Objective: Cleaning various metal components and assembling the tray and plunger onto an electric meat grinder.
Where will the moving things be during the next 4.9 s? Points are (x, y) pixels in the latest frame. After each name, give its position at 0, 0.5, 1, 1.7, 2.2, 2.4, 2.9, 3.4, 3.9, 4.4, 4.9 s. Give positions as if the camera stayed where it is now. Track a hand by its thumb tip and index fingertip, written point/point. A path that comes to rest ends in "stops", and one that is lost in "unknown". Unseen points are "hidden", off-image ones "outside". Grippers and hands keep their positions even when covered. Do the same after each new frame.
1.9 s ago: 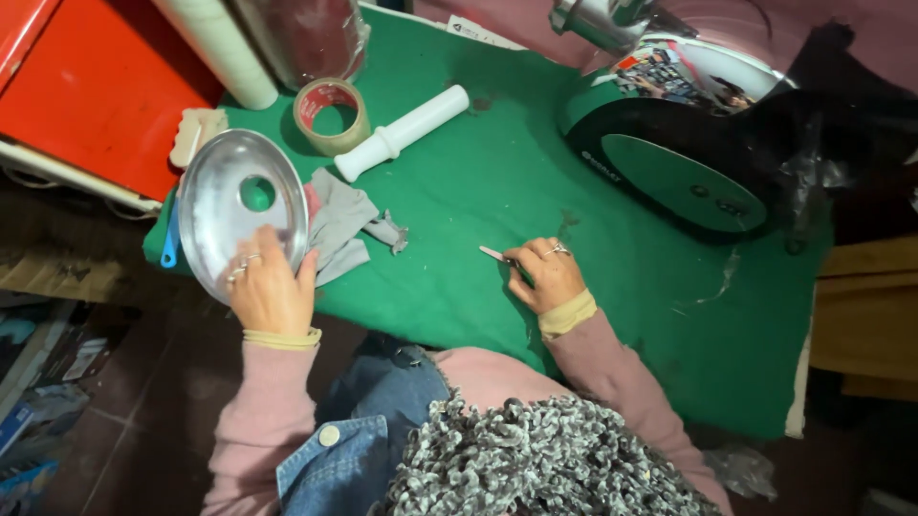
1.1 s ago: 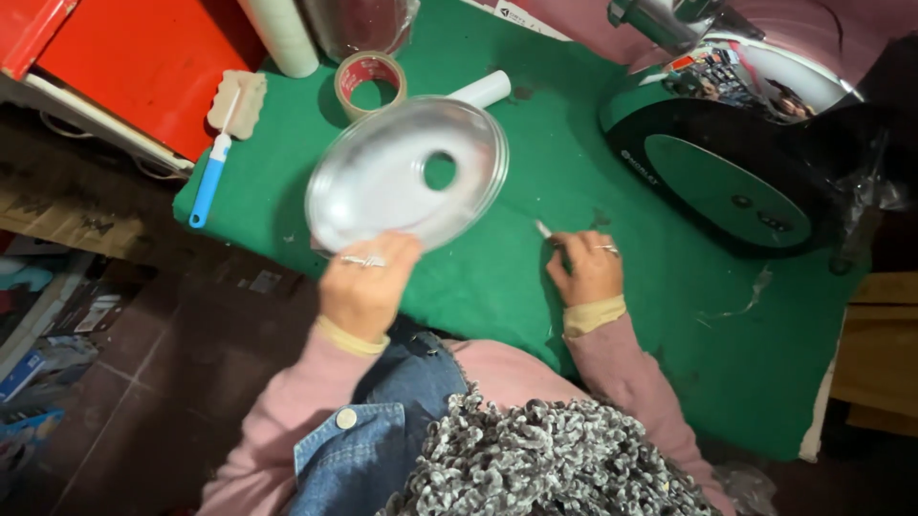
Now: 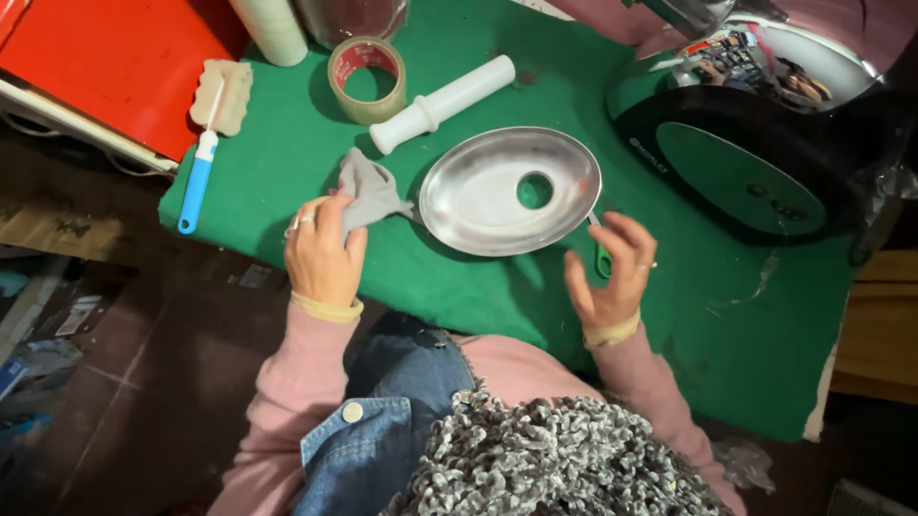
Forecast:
oval metal grinder tray: (509, 191) (509, 191) (508, 200) (514, 190) (520, 198) (511, 198) (520, 199) (522, 200) (521, 202) (511, 206) (523, 213)
grey and pink cloth: (367, 192) (560, 255) (562, 211) (472, 203) (469, 199) (522, 160) (491, 227) (468, 197) (521, 233) (504, 169) (470, 255)
left hand: (356, 229)/(348, 199) (495, 289)/(480, 212) (444, 200)/(441, 187) (445, 198)/(446, 165) (447, 201)/(452, 168) (447, 202)/(451, 168) (449, 199)/(454, 165) (449, 200)/(455, 166) stops
right hand: (571, 254)/(595, 228) (555, 268)/(587, 214) (548, 239)/(579, 191) (478, 224)/(461, 195) (475, 224)/(458, 200) (527, 181)/(519, 146) (503, 244)/(483, 228) (480, 219)/(460, 200) (534, 240)/(522, 233) (510, 194)/(509, 158) (488, 278)/(461, 252)

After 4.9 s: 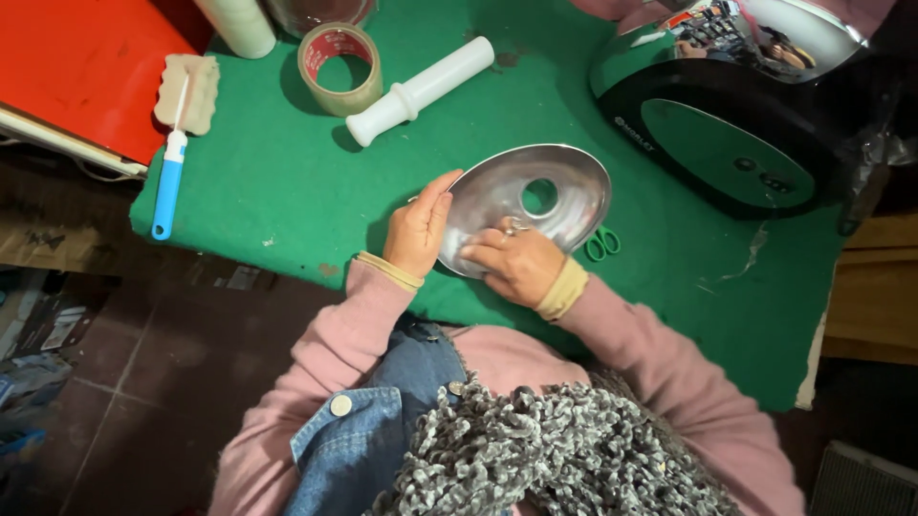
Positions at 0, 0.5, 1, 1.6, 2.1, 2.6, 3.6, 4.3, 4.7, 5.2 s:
oval metal grinder tray: (524, 209) (528, 207) (532, 211) (506, 194) (498, 237) (489, 227) (489, 221) (488, 226) (487, 227) (481, 232)
grey and pink cloth: (470, 255) (505, 257) (641, 218) (576, 216) (591, 229) (563, 227) (425, 269) (550, 177) (558, 198) (517, 251)
left hand: (448, 195)/(455, 171) (449, 193)/(458, 171) (454, 206)/(463, 174) (421, 208)/(438, 183) (458, 277)/(479, 264) (460, 297)/(428, 215) (456, 287)/(389, 199) (459, 290)/(421, 212) (461, 288)/(420, 210) (508, 307)/(500, 220)
right hand: (490, 277)/(462, 253) (512, 276)/(494, 251) (584, 219)/(573, 198) (577, 234)/(577, 200) (586, 239)/(598, 210) (562, 241)/(566, 207) (430, 291)/(415, 257) (560, 195)/(546, 162) (562, 221)/(561, 183) (514, 247)/(527, 219)

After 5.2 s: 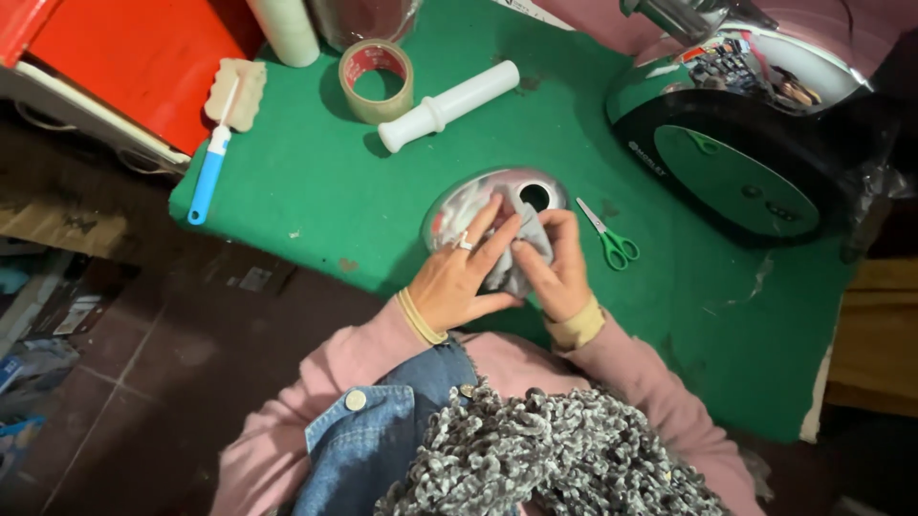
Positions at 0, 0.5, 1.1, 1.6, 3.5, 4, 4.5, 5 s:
oval metal grinder tray: (488, 208) (488, 208) (488, 208) (488, 208) (488, 173) (507, 163) stops
grey and pink cloth: (522, 247) (328, 148) (331, 164) stops
white plastic plunger: (449, 106) (449, 106) (453, 102) (298, 91) (302, 121) stops
roll of plastic wrap: (284, 27) (284, 27) (284, 27) (284, 27) outside (505, 222) (473, 242) (470, 239)
green-handled scissors: (610, 236) (610, 236) (610, 236) (610, 236) (610, 236) (638, 238) (657, 240) (670, 251)
left hand: (510, 304)/(508, 217) (334, 178)/(299, 112) (420, 152)/(409, 115) (291, 149)/(256, 123) outside (511, 271)/(534, 185) (520, 270)/(543, 201) (449, 271)/(439, 186)
right hand: (519, 247)/(533, 222) (526, 267)/(529, 234) (557, 262)/(567, 233) (572, 256)/(585, 229) (519, 166)/(538, 122) (594, 247)/(609, 206) (651, 263)/(653, 241) (578, 262)/(588, 224)

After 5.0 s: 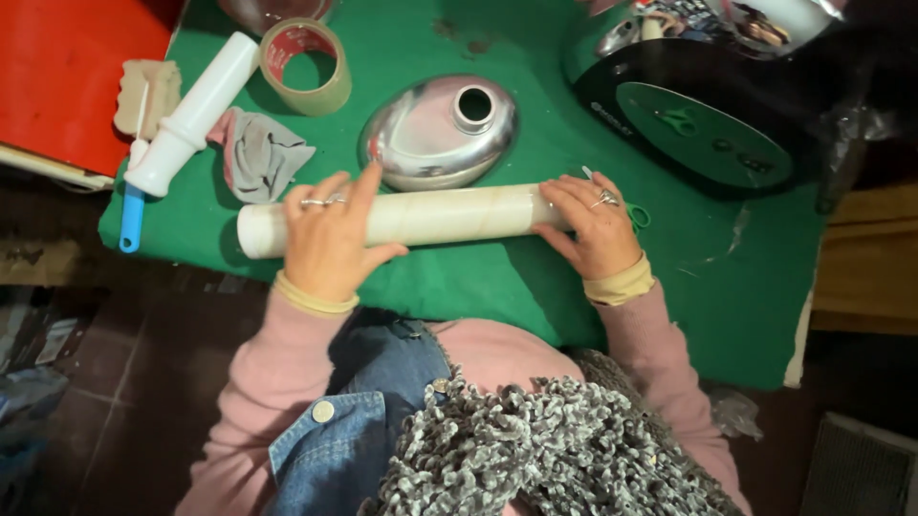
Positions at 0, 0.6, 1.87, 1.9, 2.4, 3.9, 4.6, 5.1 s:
roll of plastic wrap: (416, 218) (438, 222) (439, 222) (438, 223) (439, 222) (409, 227) stops
left hand: (403, 253)/(376, 164) (411, 260)/(379, 203) (509, 211)/(503, 200) (512, 208)/(505, 202) (504, 203)/(502, 200) (477, 219)/(475, 211) stops
right hand: (539, 228)/(544, 187) (544, 215)/(541, 196) (545, 195)/(547, 192) (544, 195)/(546, 191) (569, 220)/(601, 169) (567, 218)/(574, 206) (573, 222)/(579, 213) (548, 225)/(553, 184)

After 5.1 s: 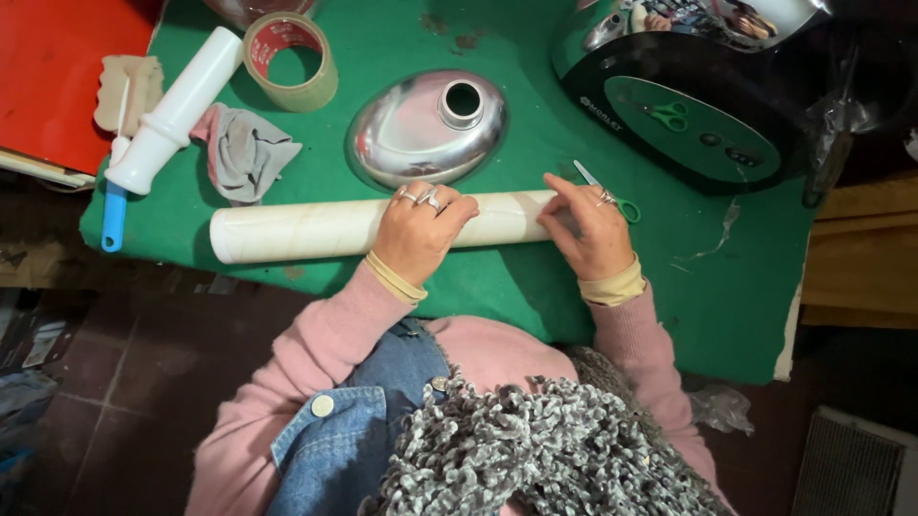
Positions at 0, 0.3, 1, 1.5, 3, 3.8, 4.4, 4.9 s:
roll of plastic wrap: (399, 224) (396, 224) (404, 231) (406, 233) (403, 233) (412, 232) stops
left hand: (465, 214)/(470, 212) (470, 215)/(468, 211) (457, 239)/(441, 231) (434, 239)/(418, 238) (321, 248)/(325, 243) (309, 221)/(301, 221) (312, 249)/(310, 232) (316, 245)/(309, 240)
right hand: (543, 219)/(548, 178) (523, 222)/(519, 186) (524, 231)/(519, 225) (526, 232)/(521, 226) (526, 227)/(525, 222) (557, 216)/(557, 210) stops

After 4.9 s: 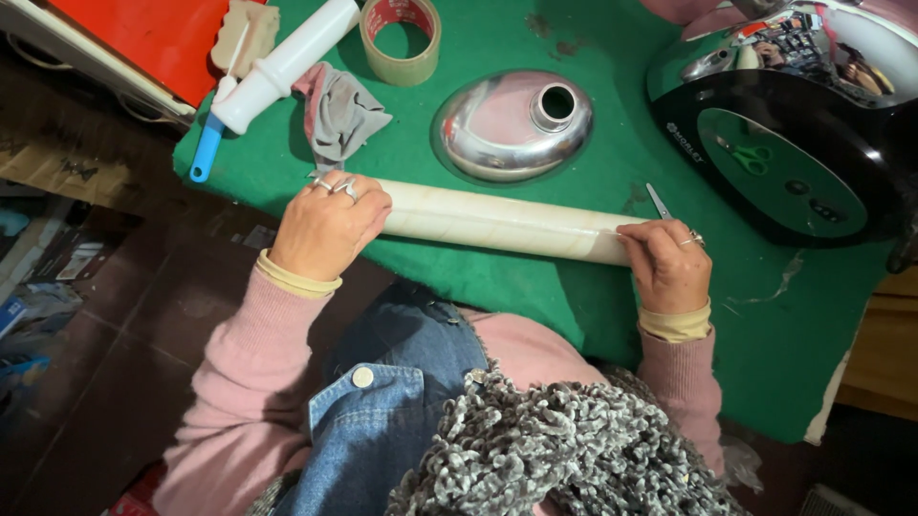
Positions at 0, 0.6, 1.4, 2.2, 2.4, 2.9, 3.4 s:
oval metal grinder tray: (514, 126) (514, 126) (541, 138) (541, 154) stops
roll of plastic wrap: (485, 222) (495, 222) (519, 221) (495, 224) (502, 227) (498, 228) (508, 221)
left hand: (384, 214)/(379, 208) (392, 182)/(383, 179) (557, 129)/(565, 130) (408, 140)/(407, 113) (348, 162)/(347, 146) (382, 187)/(378, 180) (396, 158)/(391, 154)
right hand: (624, 237)/(627, 231) (632, 237)/(633, 231) (635, 243)/(638, 233) (631, 243)/(635, 236) (629, 247)/(636, 239) (629, 252)/(630, 243) (642, 247)/(645, 239)

